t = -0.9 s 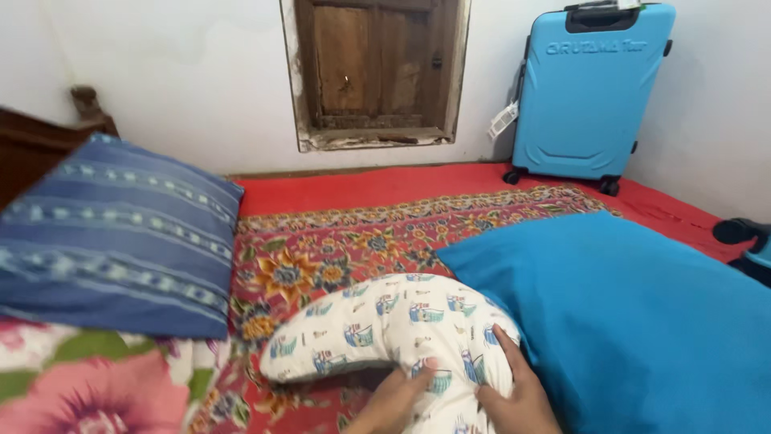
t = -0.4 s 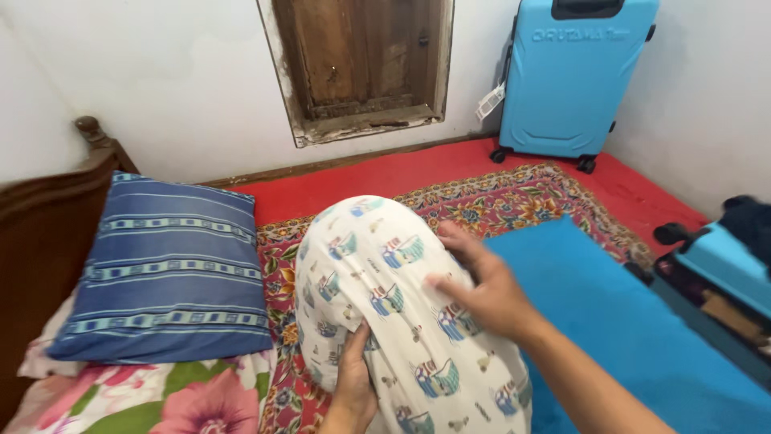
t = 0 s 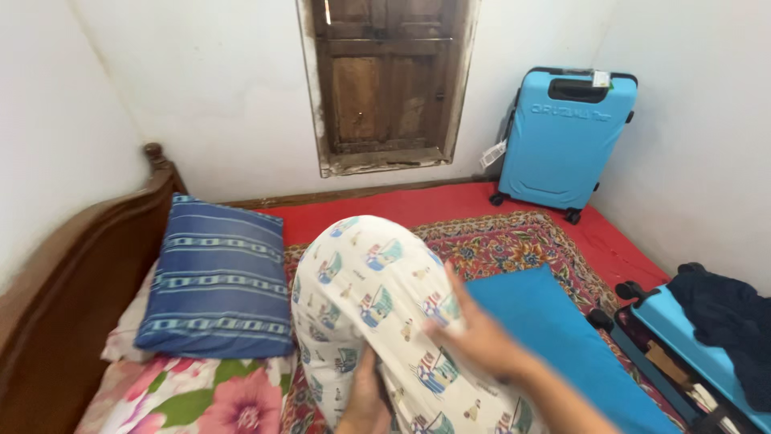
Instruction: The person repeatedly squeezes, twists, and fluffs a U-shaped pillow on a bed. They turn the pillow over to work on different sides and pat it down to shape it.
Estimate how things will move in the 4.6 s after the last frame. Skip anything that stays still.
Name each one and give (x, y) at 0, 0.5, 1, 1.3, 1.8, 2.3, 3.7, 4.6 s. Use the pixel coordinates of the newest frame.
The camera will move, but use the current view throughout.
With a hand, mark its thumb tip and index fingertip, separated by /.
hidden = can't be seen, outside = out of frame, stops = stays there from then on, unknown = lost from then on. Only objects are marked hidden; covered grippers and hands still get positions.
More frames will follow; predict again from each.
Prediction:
white patterned U-shaped pillow: (388, 316) (411, 289) (415, 269) (411, 260) (420, 238) (387, 239) (404, 238) (397, 227)
left hand: (370, 337)/(399, 326) (352, 280)/(408, 269) (348, 265)/(409, 256) (363, 252)/(417, 244) (398, 257)/(440, 268) (370, 231)/(428, 241) (365, 226)/(409, 235) (383, 216)/(403, 238)
right hand: (425, 325)/(452, 265) (471, 248)/(478, 199) (501, 252)/(492, 214) (461, 255)/(471, 208) (530, 197)/(511, 182) (434, 227)/(454, 180) (561, 183)/(537, 172) (499, 252)/(505, 231)

